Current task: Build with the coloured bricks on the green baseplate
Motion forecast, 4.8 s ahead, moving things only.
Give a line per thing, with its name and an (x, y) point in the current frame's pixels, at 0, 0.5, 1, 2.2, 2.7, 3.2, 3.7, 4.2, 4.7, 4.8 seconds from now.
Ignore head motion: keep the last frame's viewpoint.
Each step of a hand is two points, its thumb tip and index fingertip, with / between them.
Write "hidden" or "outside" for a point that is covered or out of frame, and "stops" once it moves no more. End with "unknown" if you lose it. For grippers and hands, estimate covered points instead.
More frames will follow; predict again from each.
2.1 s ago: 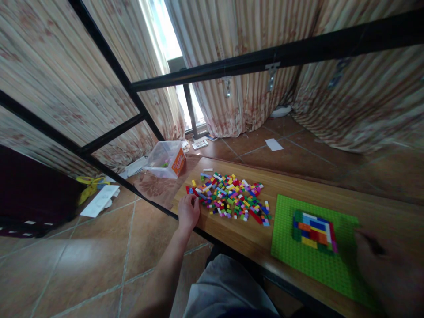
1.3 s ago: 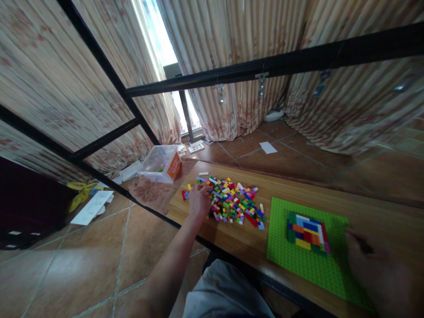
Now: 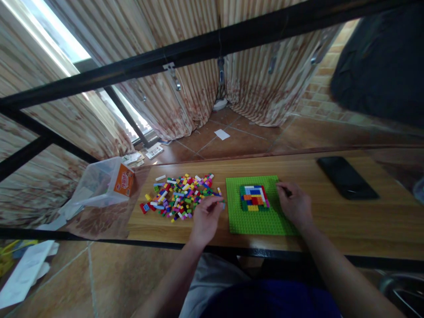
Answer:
light blue brick: (222, 205) (246, 202) hidden hidden hidden (250, 203) stops
left hand: (220, 203)/(223, 200) (245, 205)/(250, 200) (250, 204)/(254, 205) (249, 212)/(251, 201) (248, 213)/(251, 203) (240, 229)/(242, 226) (189, 215)/(193, 215) (185, 204)/(188, 200) (187, 205)/(188, 206) (192, 207)/(193, 209)

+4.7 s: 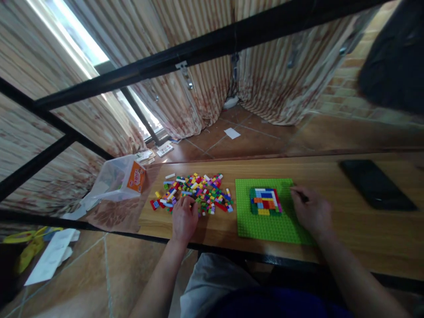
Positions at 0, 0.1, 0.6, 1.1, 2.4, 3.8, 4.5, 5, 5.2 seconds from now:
lime green brick: hidden (195, 211) (246, 209) (255, 207) stops
left hand: (195, 204)/(196, 206) (200, 206)/(202, 209) (245, 209)/(248, 210) (255, 211)/(258, 210) (254, 205)/(248, 198) (193, 195)/(194, 190) (199, 188)/(203, 184) (241, 202)/(246, 199) (245, 201)/(251, 199)

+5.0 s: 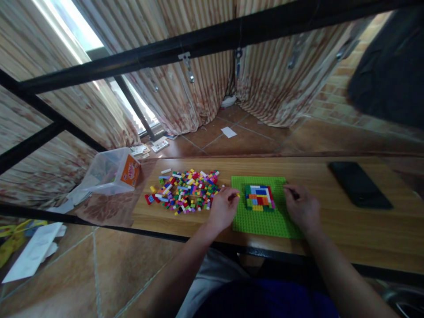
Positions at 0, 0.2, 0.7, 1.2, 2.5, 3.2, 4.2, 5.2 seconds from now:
green baseplate with brick structure: (262, 205) (262, 205) (262, 205) (262, 205) (262, 205) (261, 204) (277, 206) (253, 200)
small yellow brick: (238, 194) (242, 195) (247, 196) (246, 196) hidden (248, 182) stops
left hand: (236, 198)/(241, 195) (240, 197)/(246, 195) (244, 199)/(251, 195) (242, 198)/(248, 187) (243, 195)/(246, 187) (243, 211)/(243, 198) (242, 209)/(246, 203) (225, 207)/(222, 200)
right hand: (286, 190)/(282, 188) (286, 190)/(282, 189) (285, 190)/(282, 188) (285, 190)/(282, 188) (286, 190)/(282, 188) (286, 190)/(282, 189) (297, 232)/(299, 225) (253, 225)/(254, 219)

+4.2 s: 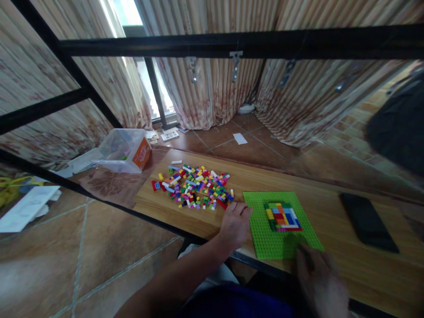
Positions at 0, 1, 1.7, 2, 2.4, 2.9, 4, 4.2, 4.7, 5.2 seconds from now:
green baseplate with brick structure: (281, 222) (260, 210) (255, 206) stops
small pale blue brick: hidden (229, 207) (232, 216) (229, 214) (225, 212) hidden hidden hidden hidden hidden
small dark blue brick: hidden hidden hidden hidden hidden hidden (208, 210) (209, 198) hidden hidden
left hand: (247, 216)/(252, 211) (231, 210)/(230, 203) (231, 218)/(228, 215) (231, 224)/(229, 227) (214, 207)/(216, 212) (196, 194)/(199, 201) (210, 209)/(211, 213) (204, 201)/(203, 203) (196, 196)/(200, 193) (179, 189)/(178, 188)
right hand: (299, 252)/(300, 245) (256, 235)/(256, 229) (234, 218)/(230, 216) (229, 227)/(226, 229) (224, 211)/(223, 214) (207, 191)/(204, 188) (210, 209)/(209, 209) (209, 200)/(209, 199) (204, 194)/(199, 194) (221, 211)/(217, 210)

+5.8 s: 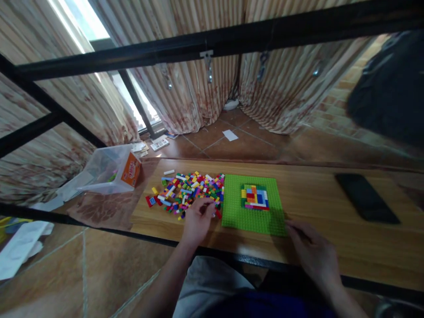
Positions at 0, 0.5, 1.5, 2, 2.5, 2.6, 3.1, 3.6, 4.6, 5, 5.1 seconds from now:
small purple brick: (213, 204) (247, 188) (250, 190) (248, 191) (252, 193) stops
small pale green brick: hidden hidden hidden hidden hidden hidden hidden hidden (230, 183) (246, 183) (248, 185)
left hand: (212, 204)/(213, 202) (241, 191)/(243, 189) (245, 190)/(245, 190) (246, 190)/(246, 191) (213, 188)/(218, 185) (206, 186)/(210, 182) (210, 184)/(212, 184) (205, 184)/(208, 184) (226, 186)/(232, 185) (243, 182)/(246, 181) (243, 183)/(246, 182)

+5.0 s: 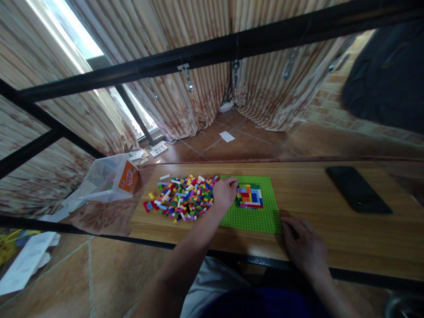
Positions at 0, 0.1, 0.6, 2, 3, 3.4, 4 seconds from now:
left hand: (235, 183)/(239, 181) (236, 183)/(239, 182) (235, 187)/(239, 186) (234, 188)/(241, 186) (206, 208)/(210, 205) (219, 201)/(215, 200) (234, 204)/(234, 203)

